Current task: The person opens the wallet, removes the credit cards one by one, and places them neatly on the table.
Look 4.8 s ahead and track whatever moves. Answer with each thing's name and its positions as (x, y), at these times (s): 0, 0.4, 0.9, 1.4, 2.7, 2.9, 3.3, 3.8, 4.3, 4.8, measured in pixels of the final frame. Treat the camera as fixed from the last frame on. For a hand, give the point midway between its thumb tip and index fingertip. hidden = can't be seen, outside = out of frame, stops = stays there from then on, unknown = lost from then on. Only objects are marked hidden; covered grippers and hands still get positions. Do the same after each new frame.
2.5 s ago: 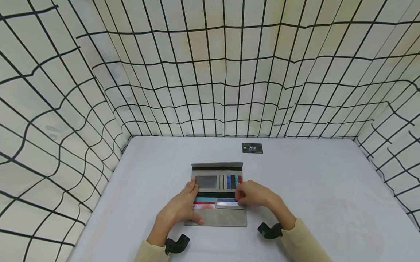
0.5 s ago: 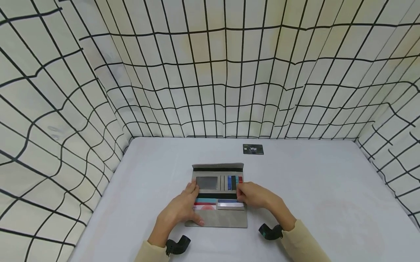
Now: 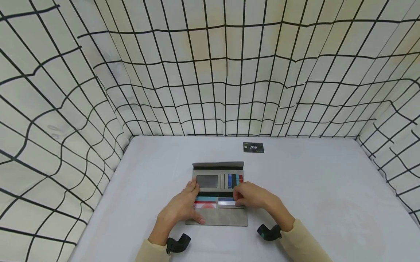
right hand: (227, 202) (226, 203) (226, 202) (227, 199) (230, 201) (231, 200) (231, 198) (231, 198) (232, 199) (234, 192)

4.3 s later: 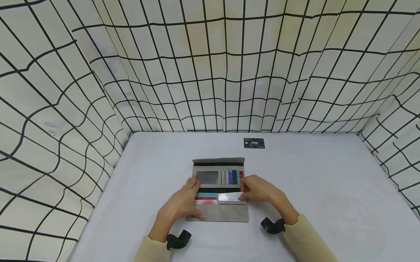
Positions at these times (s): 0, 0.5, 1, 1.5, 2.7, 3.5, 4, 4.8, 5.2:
white card: (230, 196) (232, 192) (231, 190) (231, 188) (235, 176) (246, 159) (252, 152) (256, 150) (255, 153)
right hand: (233, 196) (235, 189) (233, 184) (232, 181) (236, 168) (248, 155) (253, 150) stops

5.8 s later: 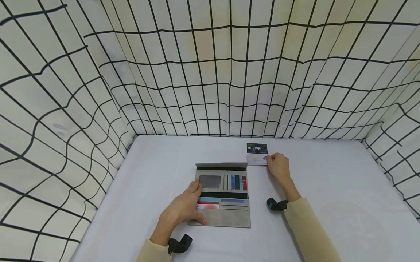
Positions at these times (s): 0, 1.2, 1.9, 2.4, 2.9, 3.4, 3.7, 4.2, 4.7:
right hand: (260, 158) (261, 157) (263, 158) (254, 160) (255, 159) (257, 162) (254, 164) (244, 178) (236, 192)

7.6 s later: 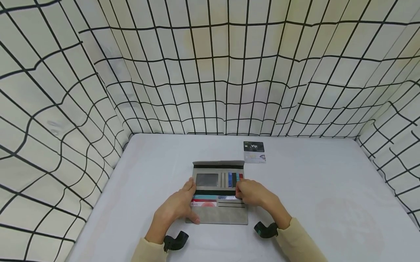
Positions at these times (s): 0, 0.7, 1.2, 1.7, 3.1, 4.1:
blue VIP card: (229, 197) (231, 194) (231, 194) (231, 193) (233, 188) (250, 178)
right hand: (230, 195) (229, 190) (229, 193) (230, 192) (235, 185) (250, 172)

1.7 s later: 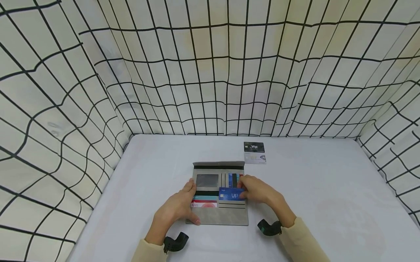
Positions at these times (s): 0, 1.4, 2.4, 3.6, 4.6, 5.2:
blue VIP card: (232, 194) (234, 189) (250, 178) (260, 172) stops
right hand: (231, 192) (235, 185) (251, 173) (260, 169) stops

